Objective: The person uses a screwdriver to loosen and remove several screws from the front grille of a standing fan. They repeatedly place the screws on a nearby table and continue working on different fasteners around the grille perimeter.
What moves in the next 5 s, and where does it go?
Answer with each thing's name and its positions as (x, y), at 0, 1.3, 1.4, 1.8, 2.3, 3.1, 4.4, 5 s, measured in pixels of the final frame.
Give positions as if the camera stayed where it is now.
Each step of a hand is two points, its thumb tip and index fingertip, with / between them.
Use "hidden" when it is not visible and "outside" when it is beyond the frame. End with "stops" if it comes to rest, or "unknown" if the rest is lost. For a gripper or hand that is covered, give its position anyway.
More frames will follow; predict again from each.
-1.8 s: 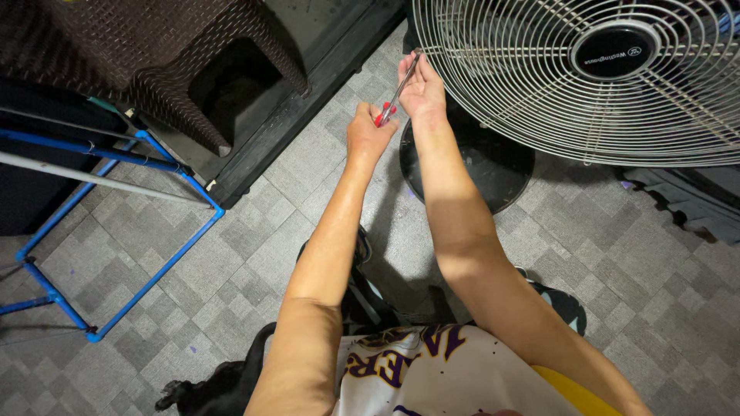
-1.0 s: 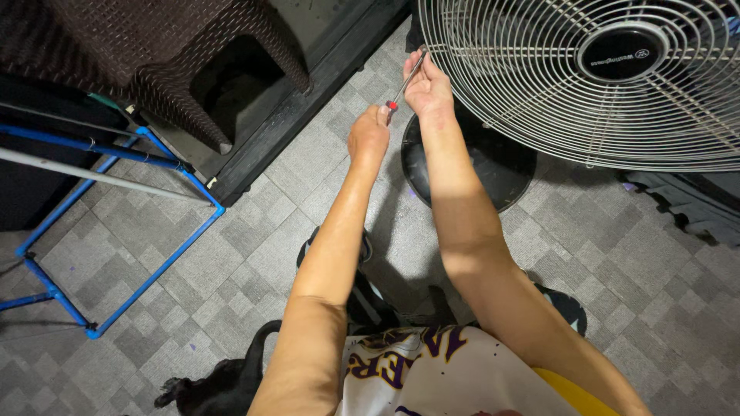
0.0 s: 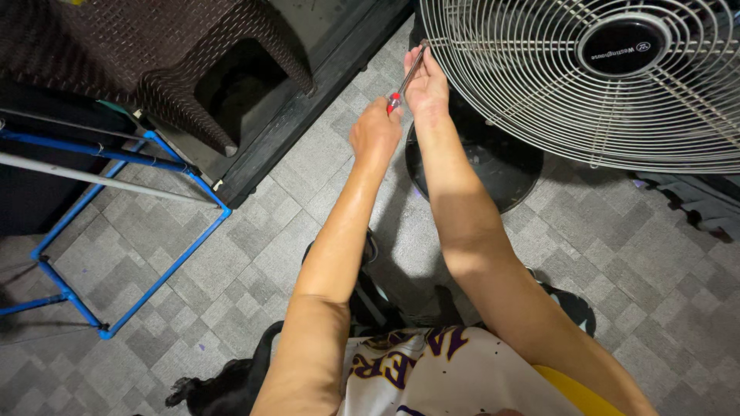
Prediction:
red-handled screwdriver: (398, 96) (402, 91) (403, 92) (400, 104) (400, 113) (453, 144) outside outside
small metal screw: (424, 44) (422, 43) (422, 44) (425, 49) (426, 54) (499, 98) hidden outside
left hand: (398, 110)/(388, 111) (404, 108)/(387, 100) (405, 107)/(389, 103) (386, 107)/(401, 114) (386, 117)/(402, 126) (436, 143)/(446, 157) outside outside
right hand: (428, 51)/(424, 48) (428, 48)/(421, 48) (427, 49)/(421, 48) (430, 55)/(426, 53) (431, 61)/(427, 59) (500, 100)/(496, 98) outside outside

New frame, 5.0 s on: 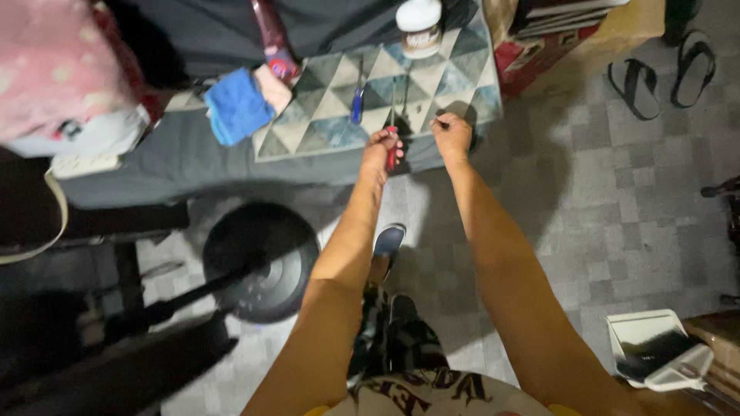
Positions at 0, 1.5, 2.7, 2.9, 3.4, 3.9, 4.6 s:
red-handled screwdriver: (392, 127) (328, 264) (168, 351) (175, 341) (180, 332) (189, 321) (188, 322)
left hand: (396, 132)/(395, 128) (328, 273)/(331, 264) (170, 361)/(175, 353) (176, 347)/(183, 339) (186, 341)/(189, 331) (193, 329)/(191, 322) (193, 329)/(195, 323)
right hand: (433, 116)/(438, 116) (348, 220)/(340, 221) (183, 300)/(181, 297) (182, 286)/(180, 282) (184, 266)/(179, 266) (192, 261)/(190, 261) (198, 258)/(196, 257)

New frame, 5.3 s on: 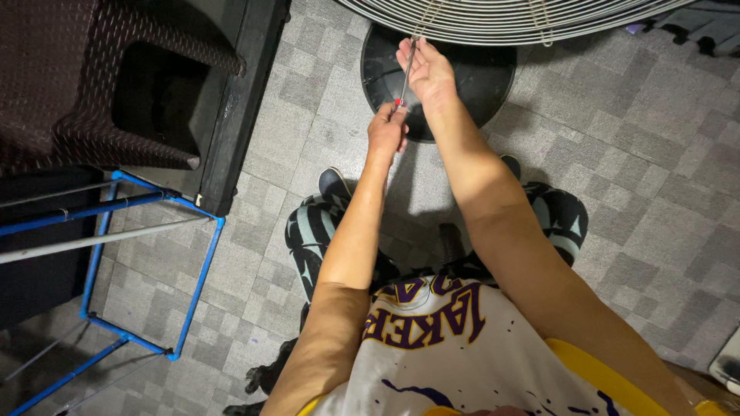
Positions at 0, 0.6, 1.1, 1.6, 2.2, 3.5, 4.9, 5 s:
left hand: (402, 107)/(406, 106) (403, 107)/(406, 105) (402, 106)/(405, 106) (402, 106)/(403, 106) (393, 92)/(400, 102) stops
right hand: (423, 40)/(415, 39) (421, 39)/(415, 38) (420, 39)/(415, 38) (422, 36)/(415, 36) (417, 30)/(410, 31) (415, 32)/(410, 29) (408, 27)/(399, 28) (408, 26)/(400, 29)

